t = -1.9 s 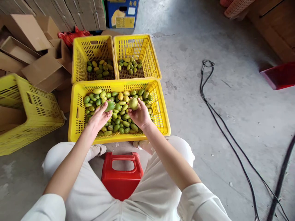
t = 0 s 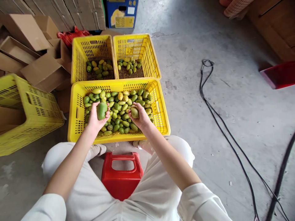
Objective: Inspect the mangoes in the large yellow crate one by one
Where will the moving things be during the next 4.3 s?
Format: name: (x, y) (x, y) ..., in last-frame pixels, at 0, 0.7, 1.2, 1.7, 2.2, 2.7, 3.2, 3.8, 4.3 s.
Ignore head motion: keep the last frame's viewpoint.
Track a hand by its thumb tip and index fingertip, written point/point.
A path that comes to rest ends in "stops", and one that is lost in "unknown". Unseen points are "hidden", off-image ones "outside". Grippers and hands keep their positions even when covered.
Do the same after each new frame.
green mango: (102, 110) (106, 112) (106, 113) (108, 113) (108, 112) (110, 110) (112, 108) (107, 109) (114, 108)
pale yellow-green mango: (135, 112) (135, 109) (135, 106) (133, 106) (133, 105) (132, 103) (130, 102) (131, 100) (130, 103)
left hand: (100, 101)/(106, 102) (107, 98)/(110, 105) (105, 102)/(111, 106) (104, 101)/(111, 105) (110, 103)/(111, 105) (106, 100)/(112, 104) (112, 105)/(111, 103) (105, 97)/(111, 101) (113, 105)/(111, 103)
right hand: (130, 99)/(135, 104) (134, 100)/(135, 102) (133, 100)/(132, 99) (133, 97)/(130, 98) (134, 96)/(130, 98) (136, 94)/(131, 96) (132, 95)/(132, 93) (133, 94)/(133, 93) (132, 95)/(132, 96)

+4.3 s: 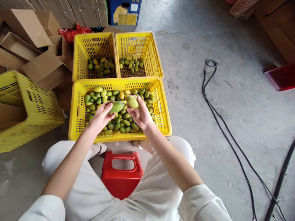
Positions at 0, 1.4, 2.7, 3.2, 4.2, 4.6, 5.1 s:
green mango: (116, 107) (111, 111) (111, 111) (110, 108) (113, 108) (111, 109) (110, 110)
pale yellow-green mango: (132, 102) (129, 107) (130, 108) (133, 106) (132, 108) (132, 105) (135, 109)
left hand: (115, 103)/(113, 101) (107, 101)/(114, 106) (110, 103)/(116, 101) (109, 97)/(112, 103) (112, 104)/(113, 102) (110, 101)/(110, 102) (107, 103)/(114, 104)
right hand: (134, 94)/(134, 95) (129, 97)/(126, 100) (130, 97)/(130, 102) (132, 100)/(136, 99) (129, 100)/(130, 101) (133, 100)/(134, 98) (131, 100)/(132, 102)

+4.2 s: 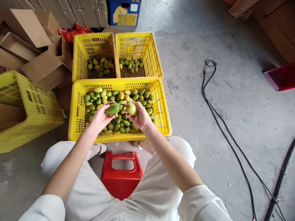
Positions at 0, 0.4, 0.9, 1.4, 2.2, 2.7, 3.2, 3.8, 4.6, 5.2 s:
pale yellow-green mango: (131, 109) (132, 105) (135, 109) (134, 110) (137, 116) hidden hidden hidden hidden hidden
dark green mango: hidden hidden hidden hidden hidden hidden hidden hidden (136, 103) (126, 106)
right hand: (129, 100)/(130, 101) (133, 100)/(133, 99) (131, 100)/(132, 103) (133, 101)/(130, 102) (138, 109)/(141, 109) (148, 86)/(148, 85) (137, 118)/(135, 112) (134, 118)/(133, 114) (136, 96)/(133, 98) (127, 101)/(127, 99)

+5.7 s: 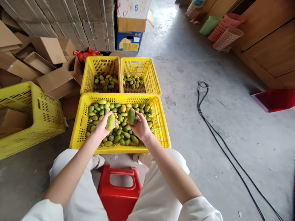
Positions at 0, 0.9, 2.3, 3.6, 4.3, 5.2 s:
yellowish mango: (111, 122) (111, 122) (111, 118) (120, 115) (112, 116) (113, 115)
left hand: (114, 110)/(114, 114) (115, 113)/(114, 114) (116, 109)/(116, 114) (120, 112)/(118, 111) (115, 107)/(116, 109) (111, 107)/(117, 111)
right hand: (134, 110)/(131, 113) (133, 110)/(131, 114) (128, 110)/(128, 114) (132, 110)/(132, 111) (131, 111)/(137, 112) (134, 108)/(131, 112)

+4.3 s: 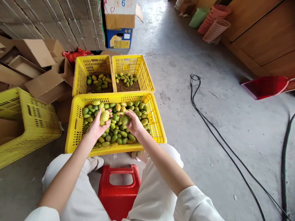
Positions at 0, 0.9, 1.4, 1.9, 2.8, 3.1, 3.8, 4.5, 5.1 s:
yellowish mango: (105, 117) (107, 116) (110, 118) (105, 118) (104, 119) (107, 119) (115, 118) (107, 116) (109, 116)
dark green mango: (125, 120) (128, 116) (126, 116) (125, 114) (127, 113) (125, 113) (127, 114) (126, 116) (127, 116)
left hand: (107, 108)/(109, 110) (104, 108)/(110, 111) (110, 114)/(107, 112) (106, 109)/(106, 111) (107, 111)/(105, 112) unknown
right hand: (123, 111)/(130, 111) (126, 108)/(124, 111) (126, 108)/(124, 109) (126, 110)/(127, 110) (129, 109)/(124, 109) (128, 112)/(126, 107) (126, 104)/(124, 112) (123, 113)/(128, 110) (127, 108)/(122, 110)

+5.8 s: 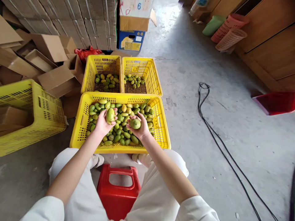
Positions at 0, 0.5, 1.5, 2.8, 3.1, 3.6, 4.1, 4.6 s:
yellowish mango: (110, 115) (117, 116) (113, 117) (116, 118) (117, 116) (117, 117) (118, 118) (115, 119)
dark green mango: (136, 123) (129, 118) (134, 121) (133, 117) (131, 119) (135, 119) (133, 122) (128, 125)
left hand: (110, 108)/(115, 107) (121, 113)/(115, 113) (117, 107)/(115, 113) (117, 112)/(117, 116) (121, 115)/(117, 114) (119, 111)/(119, 112) (120, 113)/(118, 115) (120, 112)/(117, 115)
right hand: (134, 110)/(135, 116) (130, 112)/(133, 112) (131, 110)/(134, 114) (133, 111)/(130, 115) (132, 113)/(132, 113) (135, 111)/(136, 114) (130, 113)/(133, 115) (125, 117)/(126, 119)

